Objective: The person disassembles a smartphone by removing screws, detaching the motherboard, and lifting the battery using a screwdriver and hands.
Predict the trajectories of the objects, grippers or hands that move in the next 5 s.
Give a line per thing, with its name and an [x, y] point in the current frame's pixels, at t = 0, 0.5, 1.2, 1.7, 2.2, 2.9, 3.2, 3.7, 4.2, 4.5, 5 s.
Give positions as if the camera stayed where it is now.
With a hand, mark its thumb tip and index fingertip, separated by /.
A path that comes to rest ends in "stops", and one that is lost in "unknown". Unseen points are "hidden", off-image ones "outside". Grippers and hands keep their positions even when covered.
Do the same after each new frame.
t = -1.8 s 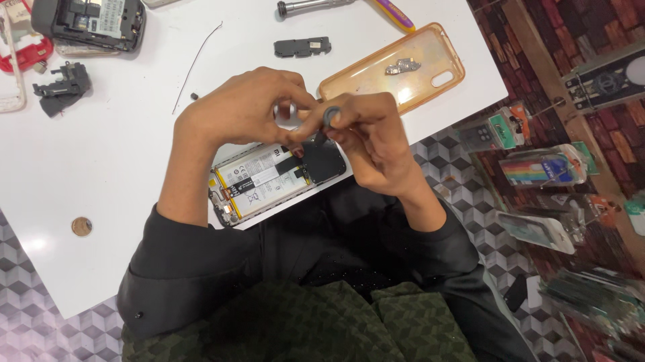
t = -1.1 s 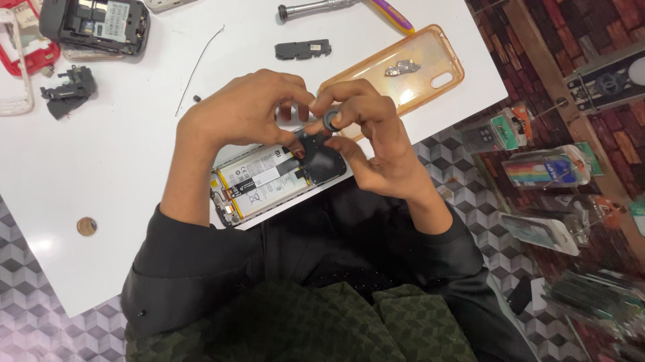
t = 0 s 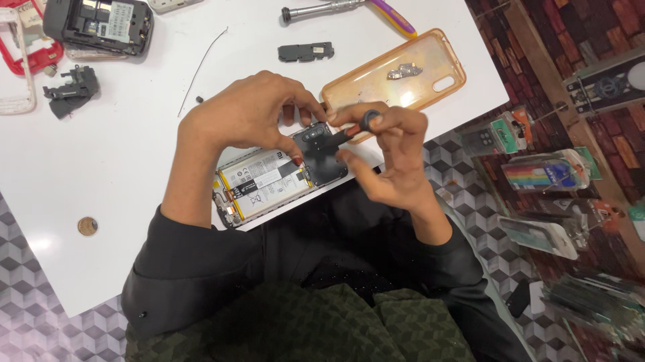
black and orange screwdriver: [347, 134] [364, 121] [333, 119] [317, 119] [306, 125] [306, 127] [307, 125] [300, 113] [302, 104] [307, 163] [385, 165]
left hand: [298, 166]/[315, 120] [305, 164]/[319, 122] [287, 128]/[317, 115] [296, 130]/[315, 113] [294, 127]/[300, 116] [285, 126]/[283, 123] [290, 121]/[295, 118] [285, 122]/[281, 116] [285, 121]/[292, 117] [302, 128]/[325, 118] [312, 146]/[331, 124]
right hand: [343, 156]/[378, 123] [359, 132]/[401, 104] [331, 132]/[363, 100] [316, 132]/[339, 97] [302, 142]/[315, 114] [300, 140]/[316, 116] [299, 138]/[319, 115] [302, 134]/[312, 111] [313, 115]/[314, 89] [337, 153]/[326, 141] [408, 162]/[402, 167]

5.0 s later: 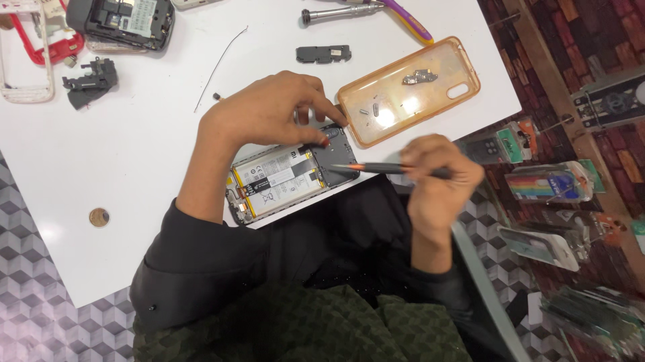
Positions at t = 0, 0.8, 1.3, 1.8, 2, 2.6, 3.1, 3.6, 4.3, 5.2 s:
black and orange screwdriver: [395, 169] [376, 194] [382, 181] [371, 200] [375, 206] [371, 193] [396, 163] [402, 164] [394, 150] [353, 143]
black plastic motherboard cover: [335, 155] [331, 156] [333, 150] [336, 138] [334, 135] [324, 139] [320, 144] [318, 152] [324, 141] [313, 116]
left hand: [322, 147]/[342, 127] [309, 166]/[340, 123] [322, 140]/[337, 126] [302, 130]/[312, 110] [299, 129]/[308, 112] [315, 118]/[325, 103] [326, 113]/[339, 98] [333, 112]/[340, 105] [303, 124]/[331, 105] [299, 100]/[298, 93]
right hand: [418, 167]/[412, 172] [348, 179]/[358, 155] [344, 180]/[353, 157] [327, 199]/[341, 165] [327, 197]/[341, 163] [326, 184]/[344, 158] [347, 163]/[352, 132] [348, 165]/[354, 133] [360, 139]/[354, 118] [362, 150]/[337, 100]

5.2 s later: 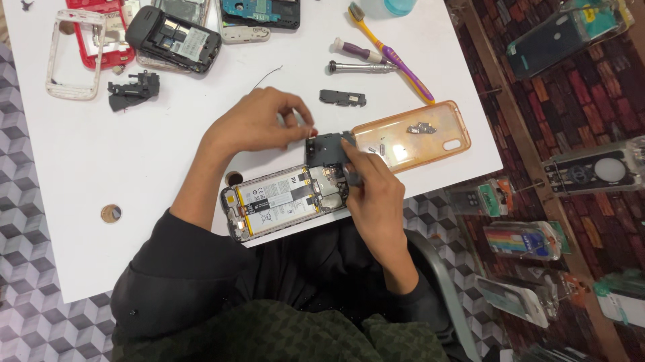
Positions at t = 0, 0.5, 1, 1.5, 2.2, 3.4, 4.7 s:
black and orange screwdriver: [354, 178] [338, 171] [332, 167] [341, 179] [381, 192] [408, 183] [464, 138]
black plastic motherboard cover: [330, 150] [324, 143] [312, 145] [306, 143] [311, 133] [404, 132] [417, 122]
left hand: [309, 133]/[308, 126] [310, 165]/[306, 135] [303, 179]/[318, 130] [307, 175]/[324, 126] [310, 163]/[310, 126] [384, 148]/[404, 113] [380, 119]/[395, 110]
right hand: [361, 185]/[346, 139] [353, 176]/[333, 136] [348, 167]/[333, 129] [350, 182]/[335, 146] [383, 197]/[384, 159] [401, 161]/[404, 144] [442, 132]/[442, 118]

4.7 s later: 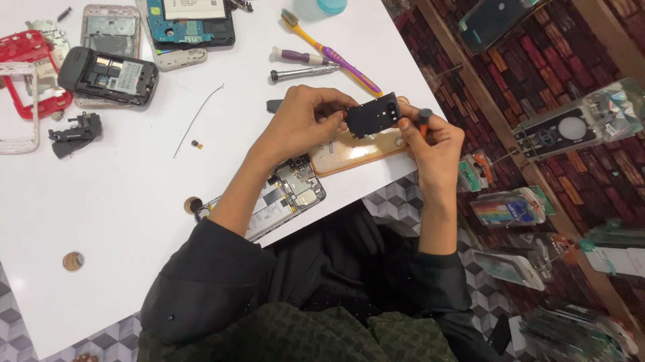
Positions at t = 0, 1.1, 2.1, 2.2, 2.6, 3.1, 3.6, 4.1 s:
black and orange screwdriver: [423, 123] [428, 126] [367, 231] [367, 226] [370, 209] [358, 215] [368, 216] [356, 246]
opened smartphone body: [266, 202] [266, 202] [263, 205] [262, 205] [260, 210] [252, 216] [256, 210] [256, 210]
black plastic motherboard cover: [373, 116] [253, 111] stops
phone motherboard: [300, 182] [300, 182] [300, 182] [300, 182] [300, 182] [293, 201] [292, 203] [305, 192]
left hand: [338, 118]/[352, 107] [234, 98]/[239, 88] [305, 196]/[306, 163] [307, 188]/[308, 160] [296, 205]/[308, 169] [290, 213]/[308, 178] [285, 197]/[289, 184] [306, 175]/[311, 163]
right hand: [401, 120]/[400, 107] [404, 119]/[397, 116] [372, 253]/[368, 225] [369, 244]/[367, 215] [383, 212]/[371, 202] [378, 215]/[357, 211] [392, 223]/[370, 210] [355, 271]/[348, 248]

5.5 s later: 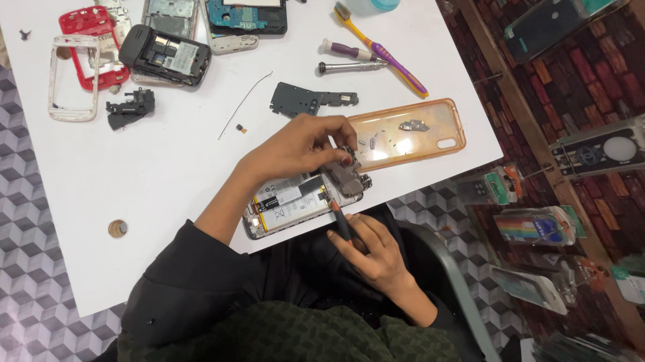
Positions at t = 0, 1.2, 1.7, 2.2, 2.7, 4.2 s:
black and orange screwdriver: [344, 226] [360, 234] [383, 233] [394, 231] [384, 231] [446, 251]
phone motherboard: [346, 176] [270, 113] stops
white phone battery with yellow edges: [291, 202] [287, 202] [285, 202] [329, 144] [291, 94] [298, 96]
left hand: [348, 158]/[352, 147] [322, 200]/[327, 180] [328, 205]/[331, 198] [329, 113]/[329, 108] [274, 58]/[263, 43] [322, 130]/[299, 70]
right hand: [351, 234]/[332, 231] [360, 257]/[349, 240] [400, 254]/[381, 235] [412, 252]/[393, 236] [400, 251]/[382, 234] [491, 249]/[447, 241]

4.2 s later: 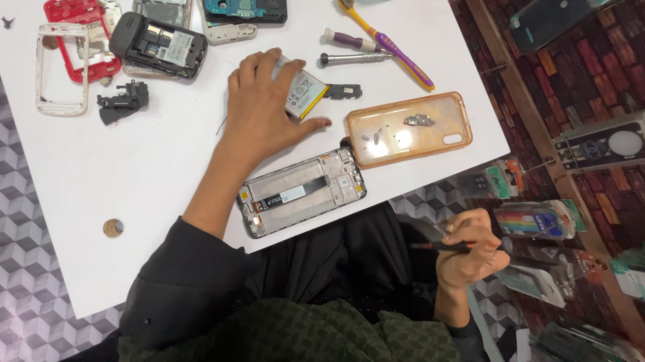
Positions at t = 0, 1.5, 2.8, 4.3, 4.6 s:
black and orange screwdriver: [448, 247] [412, 223] [392, 208] [348, 227] [358, 228]
white phone battery with yellow edges: [300, 90] [373, 200] [348, 196] [304, 197] [303, 196]
left hand: [322, 124]/[299, 61] [347, 233]/[373, 216] [303, 209]/[298, 184] [308, 173]/[310, 163] [313, 175]/[313, 160]
right hand: [494, 246]/[450, 238] [400, 210]/[401, 194] [368, 213]/[391, 172] [321, 221]/[337, 193] [337, 219]/[359, 188]

